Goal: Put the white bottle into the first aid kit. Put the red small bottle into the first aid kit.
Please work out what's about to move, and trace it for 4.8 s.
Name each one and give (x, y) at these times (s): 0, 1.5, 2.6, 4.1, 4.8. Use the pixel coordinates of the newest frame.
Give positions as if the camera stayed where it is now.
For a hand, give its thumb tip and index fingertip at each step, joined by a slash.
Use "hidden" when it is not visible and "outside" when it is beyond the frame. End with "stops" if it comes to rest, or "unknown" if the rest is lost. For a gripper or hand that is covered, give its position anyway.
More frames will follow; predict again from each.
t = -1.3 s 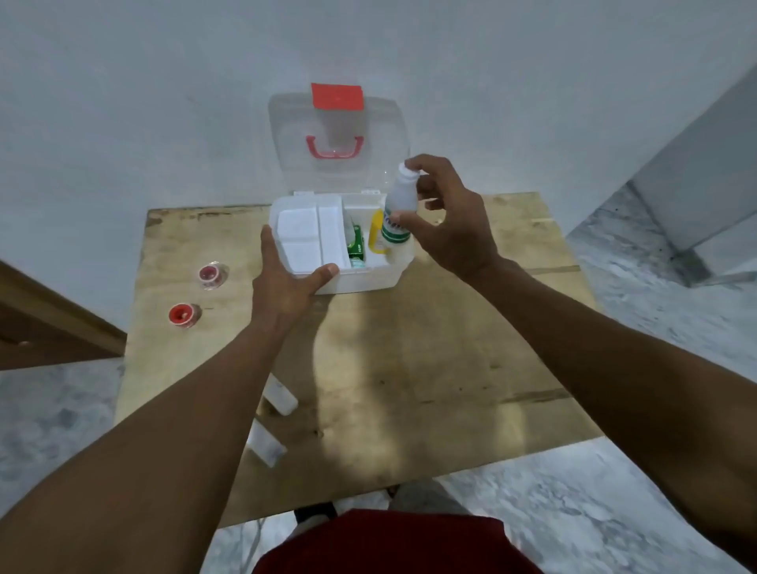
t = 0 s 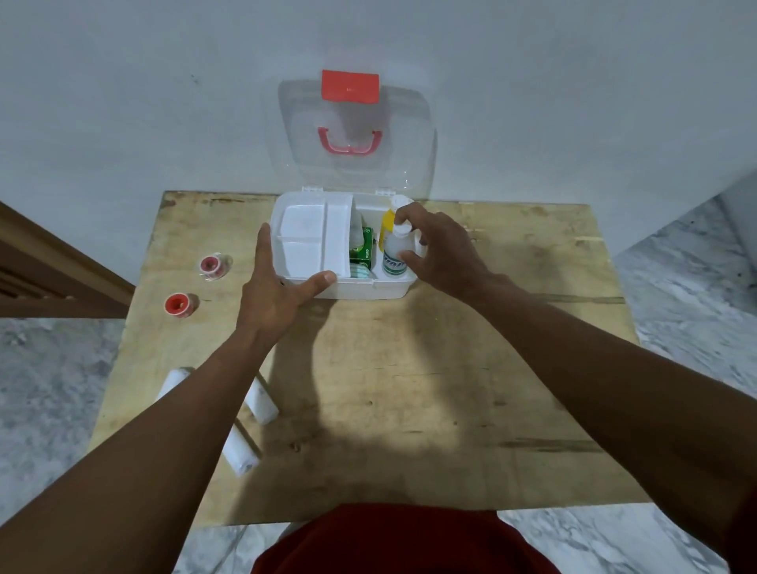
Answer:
small red-capped bottle: hidden hidden (436, 229) (377, 254) (377, 261)
right hand: (405, 257)/(403, 225) (577, 393)/(579, 367) (431, 247)/(435, 199) (382, 255)/(383, 248) (383, 257)/(385, 255)

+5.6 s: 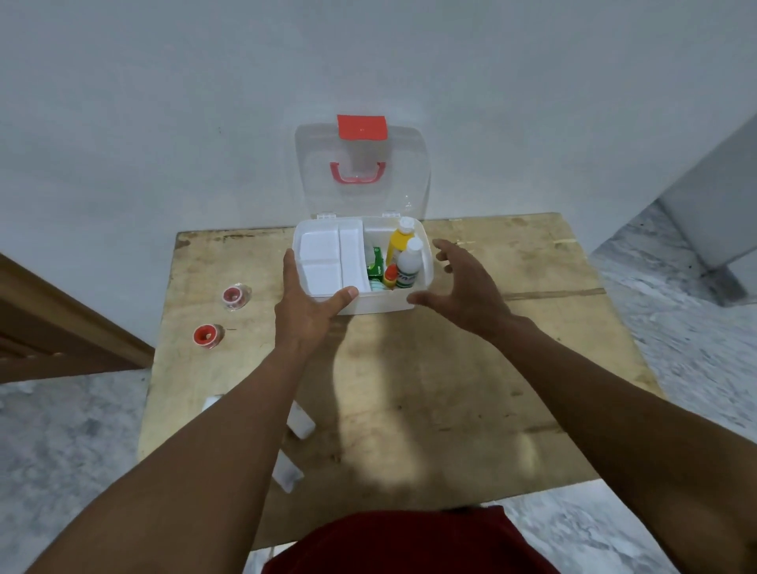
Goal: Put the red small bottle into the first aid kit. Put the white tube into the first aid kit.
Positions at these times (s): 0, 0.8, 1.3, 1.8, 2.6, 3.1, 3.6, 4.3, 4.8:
white gauze tube: (299, 420) (299, 420) (299, 420) (299, 420) (299, 420) (278, 389) (280, 380) (315, 317) (358, 284)
white gauze tube: (285, 471) (285, 471) (285, 471) (285, 471) hidden hidden (258, 387) (292, 317) (326, 263)
left hand: (356, 287)/(303, 249) (356, 284)/(318, 245) (362, 283)/(315, 246) (364, 283)/(309, 246) (310, 405)/(277, 410) (296, 386)/(246, 420) (280, 392)/(265, 405) (321, 321)/(319, 329) (354, 266)/(353, 262)
right hand: (409, 302)/(431, 248) (414, 295)/(405, 228) (411, 294)/(404, 227) (403, 293)/(400, 228) (417, 296)/(408, 228) (409, 294)/(404, 226) (410, 296)/(403, 227) (413, 297)/(404, 227) (413, 296)/(407, 222)

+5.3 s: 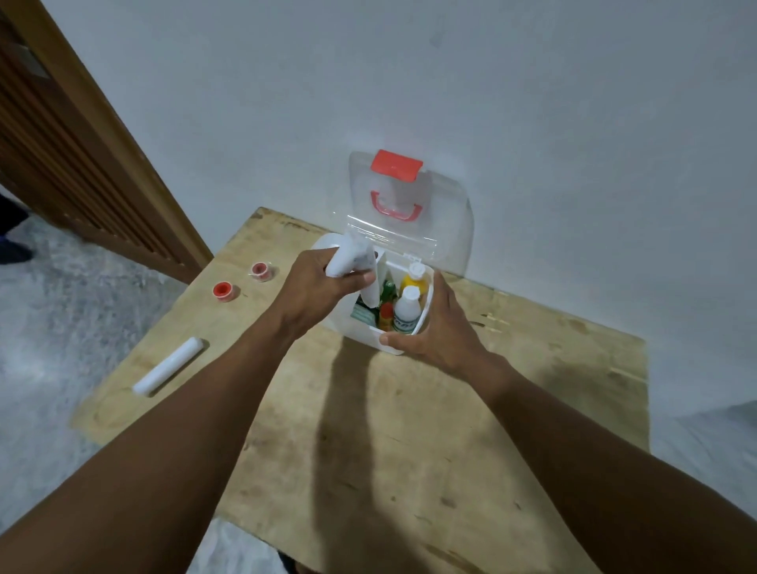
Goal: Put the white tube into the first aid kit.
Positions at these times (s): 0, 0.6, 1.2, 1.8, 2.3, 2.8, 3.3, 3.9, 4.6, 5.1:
white gauze tube: (368, 278) (399, 308) (402, 316) (406, 323) stops
white gauze tube: (345, 258) (372, 279) (388, 290) (392, 279) (378, 283) (388, 311) stops
white gauze tube: (168, 366) (168, 366) (168, 366) (168, 366) (168, 366) (168, 366) (168, 366) (168, 366) (168, 366) (208, 335)
left hand: (367, 275)/(365, 274) (387, 304)/(387, 298) (393, 314)/(389, 309) (398, 274)/(396, 298) (383, 288)/(383, 278) (384, 322)/(386, 307) (383, 315)/(388, 310) (373, 306)/(386, 300) (278, 341)/(282, 325) (198, 350)/(220, 315)
right hand: (375, 338)/(428, 270) (376, 337)/(427, 270) (377, 335)/(426, 272) (376, 335)/(426, 271) (375, 337)/(425, 270) (376, 337)/(426, 271) (377, 338)/(423, 273) (376, 337)/(423, 273) (443, 331)/(477, 276) (393, 339)/(419, 275)

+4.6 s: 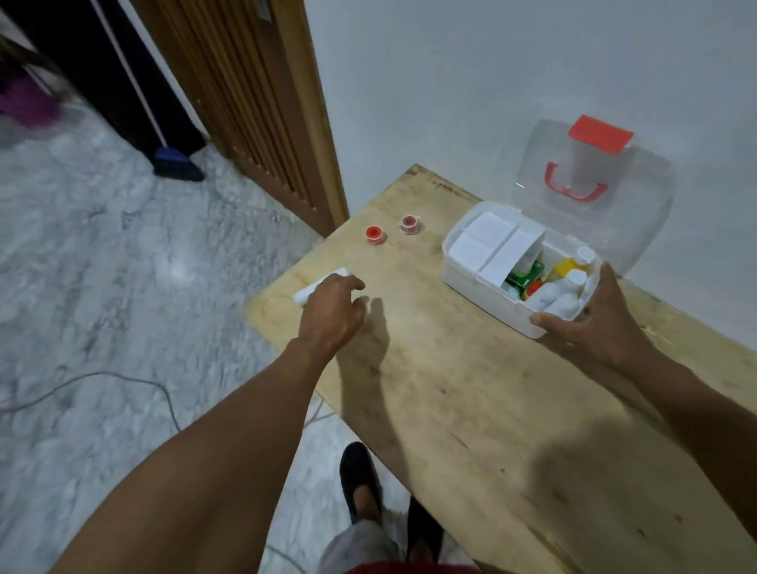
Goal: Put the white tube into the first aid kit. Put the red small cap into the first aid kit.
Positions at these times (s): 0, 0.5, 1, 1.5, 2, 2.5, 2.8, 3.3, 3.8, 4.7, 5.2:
white gauze tube: (317, 285) (273, 279) (295, 281) (427, 235) (442, 248) (437, 252) (434, 254) stops
small bright red cap: (374, 234) (374, 234) (374, 234) (374, 234) (374, 234) (374, 234) (374, 234) (374, 234) (276, 211) hidden hidden
small red cap with clear rim: (409, 222) (409, 222) (409, 222) (409, 222) (409, 222) (409, 222) (409, 222) (409, 222) (409, 222) (309, 183) (361, 166)
left hand: (358, 301)/(362, 287) (282, 299)/(303, 271) (316, 297)/(324, 258) (422, 255)/(433, 222) (440, 264)/(448, 229) (444, 266)/(445, 226) (447, 262)/(443, 215) (330, 267)/(328, 249) (323, 250)/(309, 223) (356, 237)/(349, 231) (393, 211)/(383, 184)
right hand: (529, 314)/(570, 265) (474, 314)/(507, 256) (453, 316)/(487, 254) (456, 316)/(505, 253) (462, 314)/(509, 247) (458, 314)/(515, 251) (457, 316)/(505, 250) (459, 317)/(503, 250) unknown

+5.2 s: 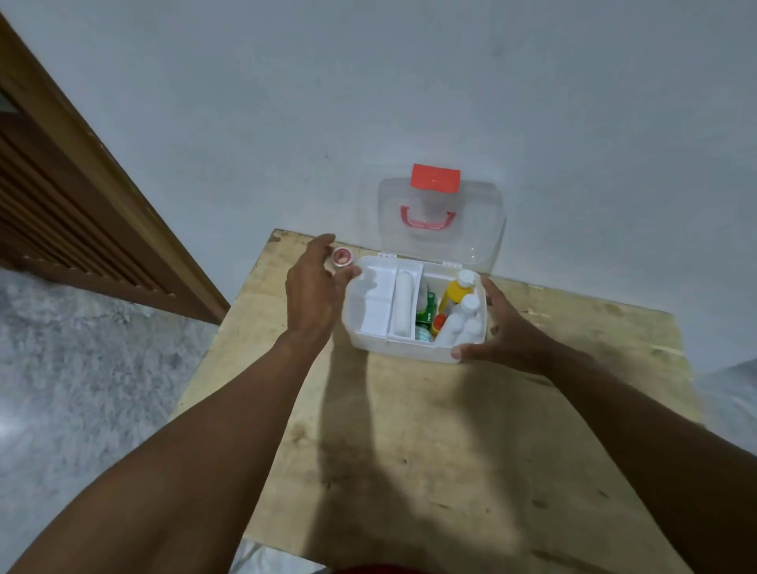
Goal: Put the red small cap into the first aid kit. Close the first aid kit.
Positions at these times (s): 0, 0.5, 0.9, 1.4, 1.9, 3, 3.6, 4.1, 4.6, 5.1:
small red cap with clear rim: (342, 257) (373, 267) stops
left hand: (355, 267)/(335, 241) (379, 277)/(371, 257) (383, 278)/(372, 258) (374, 275)/(381, 268) (373, 249)/(367, 249) (397, 309)/(364, 258) (372, 144)/(370, 188) (373, 167)/(375, 195) (369, 179)/(372, 201) (359, 213)/(366, 213)
right hand: (450, 358)/(459, 281) (446, 355)/(462, 281) (428, 349)/(465, 275) (426, 348)/(462, 277) (426, 348)/(468, 278) (427, 350)/(471, 277) (427, 347)/(459, 276) (422, 347)/(472, 275) (452, 229)/(472, 170) (445, 228)/(441, 216)

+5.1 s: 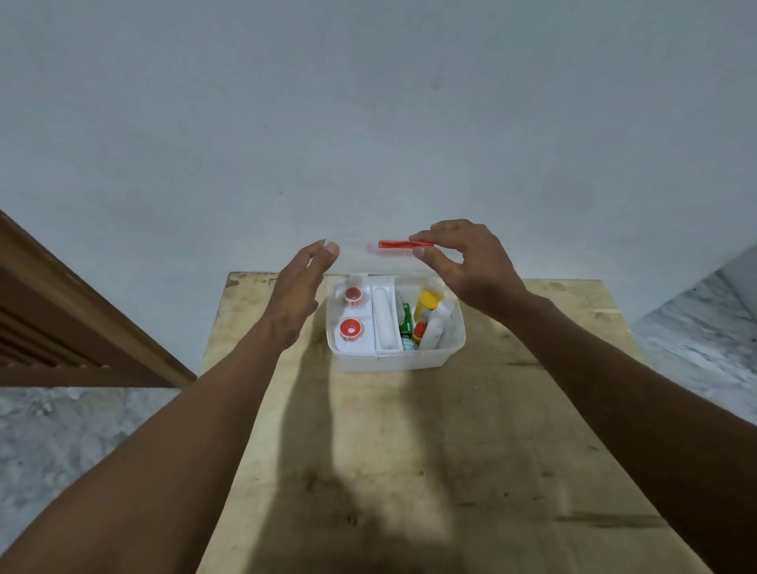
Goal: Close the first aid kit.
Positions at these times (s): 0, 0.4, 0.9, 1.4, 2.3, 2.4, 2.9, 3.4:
left hand: (336, 244)/(336, 242) (337, 325)/(323, 292) (348, 350)/(327, 302) (349, 349)/(329, 301) (382, 363)/(333, 309) (382, 361)/(333, 308) (377, 356)/(332, 306) (384, 355)/(328, 296)
right hand: (419, 245)/(412, 233) (418, 334)/(412, 329) (410, 372)/(412, 349) (410, 362)/(442, 310) (404, 356)/(453, 314) (406, 354)/(452, 315) (403, 352)/(450, 312) (405, 357)/(460, 299)

